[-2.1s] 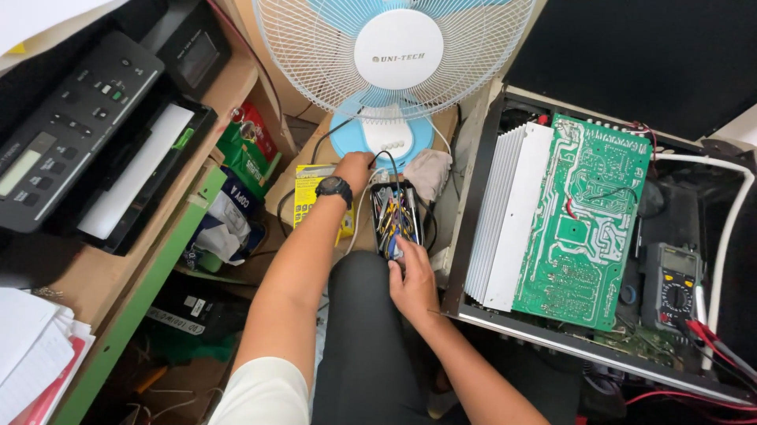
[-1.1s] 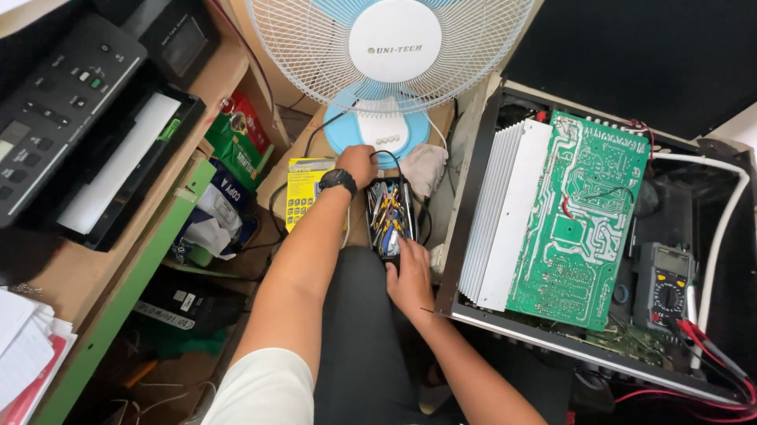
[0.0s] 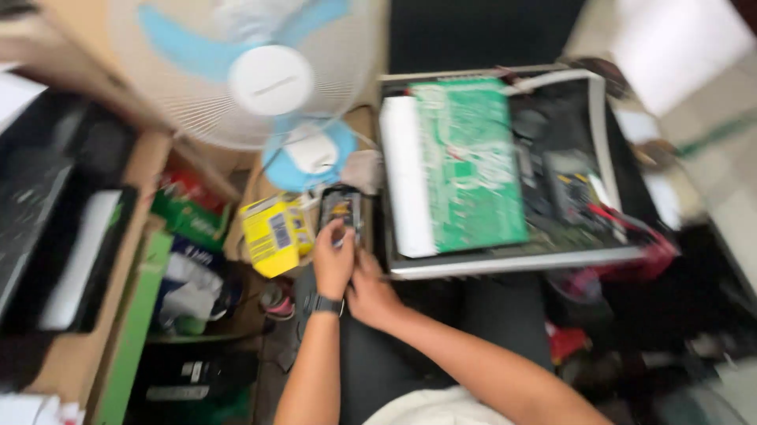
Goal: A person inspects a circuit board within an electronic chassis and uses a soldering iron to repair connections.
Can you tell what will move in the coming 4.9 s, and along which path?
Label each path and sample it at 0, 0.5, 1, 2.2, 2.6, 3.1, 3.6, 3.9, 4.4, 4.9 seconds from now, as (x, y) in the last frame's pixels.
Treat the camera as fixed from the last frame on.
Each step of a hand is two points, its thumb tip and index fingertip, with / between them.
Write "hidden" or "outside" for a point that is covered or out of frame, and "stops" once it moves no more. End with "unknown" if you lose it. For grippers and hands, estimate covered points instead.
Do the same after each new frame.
left hand: (350, 230)/(342, 220) (373, 261)/(372, 252) (425, 210)/(410, 186) (433, 214)/(417, 190) (435, 217)/(419, 192) (418, 215)/(393, 187) (403, 212)/(385, 188) (412, 217)/(386, 189) (408, 223)/(391, 194) (410, 222)/(394, 194)
right hand: (343, 282)/(342, 251) (512, 304)/(508, 297) (539, 208)/(532, 198) (527, 211)/(521, 197) (525, 213)/(521, 193) (534, 212)/(523, 194) (530, 211)/(522, 195) (526, 211)/(519, 195) (524, 208)/(511, 200) (522, 212)/(511, 203)

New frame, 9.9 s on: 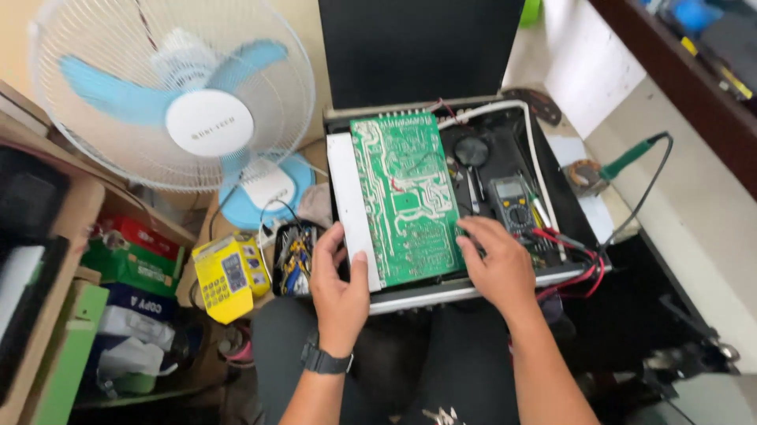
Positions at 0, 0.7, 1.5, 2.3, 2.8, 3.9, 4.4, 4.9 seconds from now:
green-handled soldering iron: (610, 171) (610, 171) (631, 158) (669, 218) (648, 248) (659, 248) (643, 227) (625, 232)
left hand: (361, 254)/(340, 229) (357, 253)/(347, 228) (360, 251)/(354, 233) (358, 255)/(353, 237) stops
right hand: (459, 240)/(456, 223) (460, 240)/(455, 221) (617, 160)/(676, 141) (714, 248)/(718, 232) (677, 254)/(672, 253) (681, 245)/(678, 255) (661, 221)/(654, 230) (622, 236)/(633, 227)

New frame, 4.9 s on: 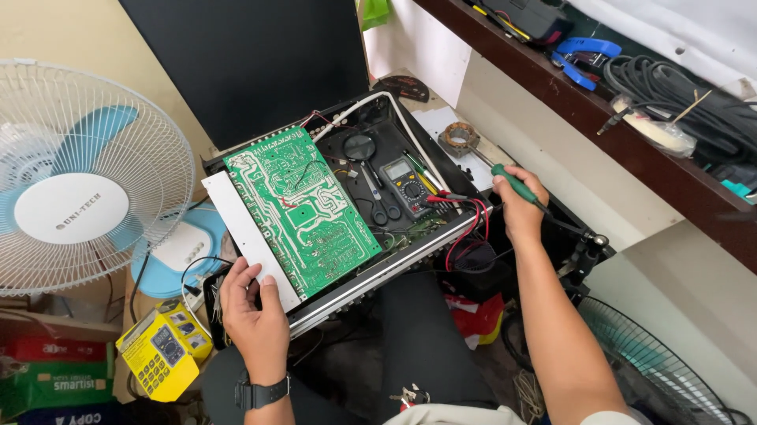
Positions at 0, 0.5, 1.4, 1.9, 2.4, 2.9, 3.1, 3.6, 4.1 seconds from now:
green-handled soldering iron: (502, 174) (501, 171) (499, 151) (495, 155) (487, 165) (488, 163) (500, 167) (501, 188) (475, 341)
right hand: (498, 177)/(504, 167) (498, 175)/(504, 165) (492, 146)/(495, 151) (491, 154)/(495, 154) (484, 170)/(480, 160) (483, 163)/(485, 158) (507, 160)/(507, 169) (521, 175)/(507, 188) (513, 350)/(495, 330)

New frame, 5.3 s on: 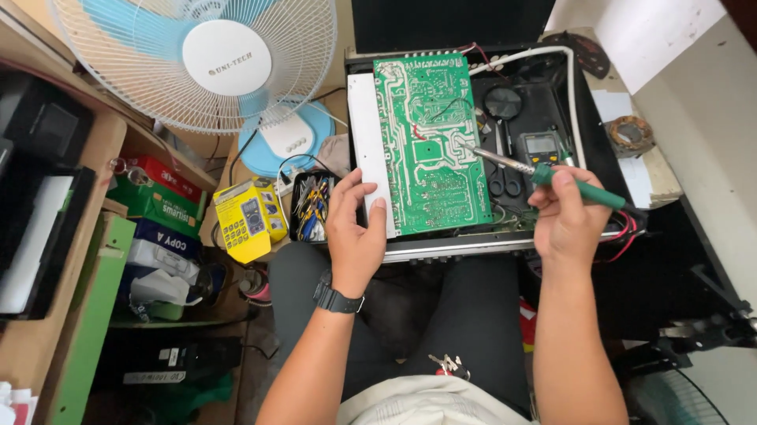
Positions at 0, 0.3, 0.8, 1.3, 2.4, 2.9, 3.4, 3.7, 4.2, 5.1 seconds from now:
green-handled soldering iron: (545, 175) (536, 174) (535, 171) (531, 167) (512, 168) (504, 167) stops
right hand: (562, 170)/(561, 170) (549, 169)/(549, 167) (548, 168)/(548, 165) (540, 166)/(546, 164) (527, 163)/(546, 152) (517, 164)/(536, 150) (513, 167)/(534, 151) (511, 168)/(532, 151) stops

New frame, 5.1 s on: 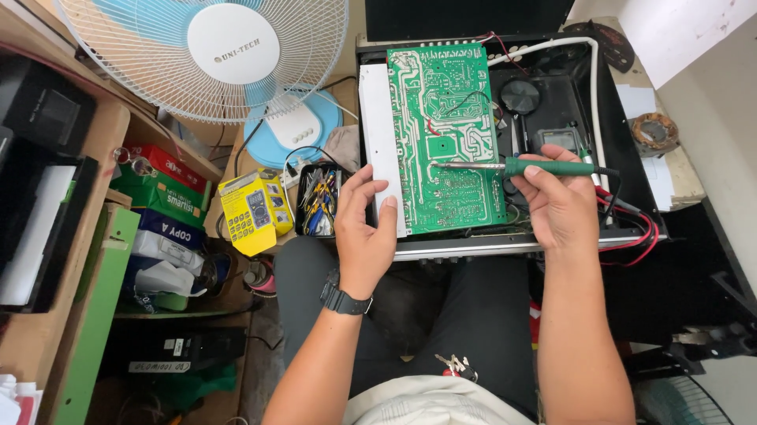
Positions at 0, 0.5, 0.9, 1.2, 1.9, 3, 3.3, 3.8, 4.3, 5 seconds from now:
green-handled soldering iron: (516, 166) (515, 166) (516, 166) (516, 166) (531, 169) (527, 176) (526, 180) (526, 181) (527, 185) (533, 184)
right hand: (528, 170)/(546, 150) (528, 169)/(546, 150) (528, 170)/(546, 149) (528, 170)/(546, 149) (547, 166)/(565, 148) (545, 169)/(565, 149) (545, 171)/(564, 150) (544, 174)/(563, 150) (545, 176)/(563, 153) (550, 176)/(565, 152)

